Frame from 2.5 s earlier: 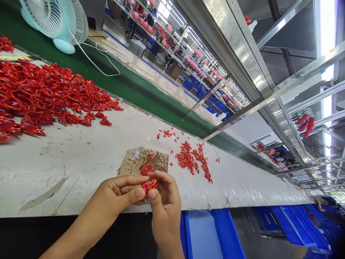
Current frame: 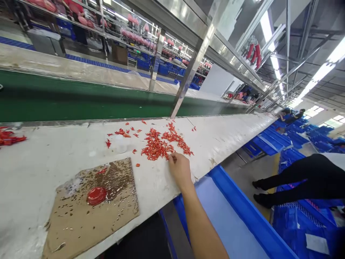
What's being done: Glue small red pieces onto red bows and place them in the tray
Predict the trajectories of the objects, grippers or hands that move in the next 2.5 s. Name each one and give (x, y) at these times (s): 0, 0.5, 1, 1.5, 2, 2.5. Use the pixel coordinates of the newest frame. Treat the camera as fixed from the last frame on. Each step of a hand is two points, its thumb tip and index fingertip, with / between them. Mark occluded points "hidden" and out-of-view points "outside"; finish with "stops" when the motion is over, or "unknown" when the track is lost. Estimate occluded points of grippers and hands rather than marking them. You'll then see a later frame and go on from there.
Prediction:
red bow: hidden hidden hidden (26, 244) outside outside
small red piece: (171, 155) (166, 164) (87, 200) (57, 221) outside outside
right hand: (172, 157)/(168, 159) (167, 169)/(162, 164) (90, 197)/(87, 196) (61, 213)/(59, 212) outside outside

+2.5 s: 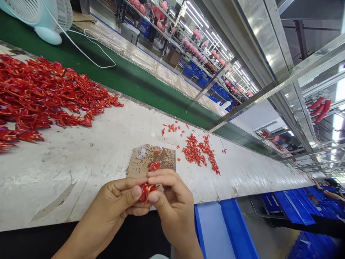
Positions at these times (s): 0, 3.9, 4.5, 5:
red bow: hidden hidden (126, 163) (133, 168)
right hand: (150, 193)/(150, 183) (161, 163)/(158, 164) (161, 163)/(157, 164) (165, 165)/(161, 165)

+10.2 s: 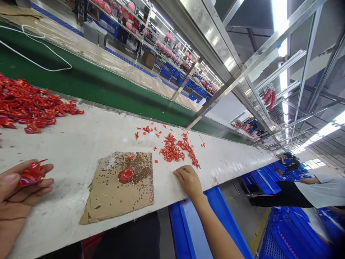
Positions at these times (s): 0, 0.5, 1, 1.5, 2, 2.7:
red bow: hidden hidden (51, 178) (55, 180) (87, 193) (97, 207)
small red piece: hidden (170, 170) (135, 176) (125, 177) (118, 183) (95, 207)
right hand: (177, 172)/(175, 172) (172, 172)/(167, 170) (138, 172)/(136, 172) (130, 173)/(128, 174) (123, 177)/(121, 178) (100, 203)/(97, 203)

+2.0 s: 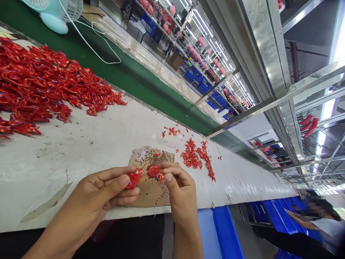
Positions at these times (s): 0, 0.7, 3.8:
red bow: (134, 178) (145, 195) hidden
small red piece: (161, 178) (149, 196) hidden
left hand: (133, 176)/(133, 171) (146, 187)/(151, 180) unknown
right hand: (165, 173)/(162, 173) (152, 193)/(151, 192) (229, 211)/(226, 206)

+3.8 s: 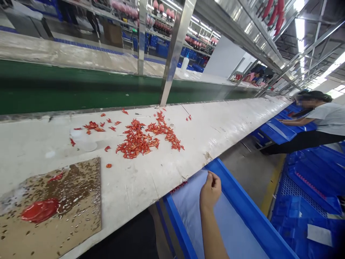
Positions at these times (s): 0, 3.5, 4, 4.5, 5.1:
right hand: (207, 174)/(205, 170) (156, 157)/(152, 155) (156, 156)/(156, 152) (155, 161)/(152, 158) (153, 161)/(151, 157)

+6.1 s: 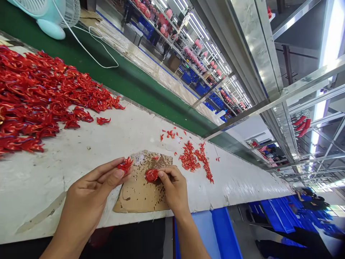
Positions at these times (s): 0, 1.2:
red bow: (125, 166) (145, 217)
small red piece: (157, 175) (149, 217)
left hand: (122, 171)/(119, 161) (144, 210)/(149, 197)
right hand: (161, 172)/(158, 173) (153, 217)/(150, 219)

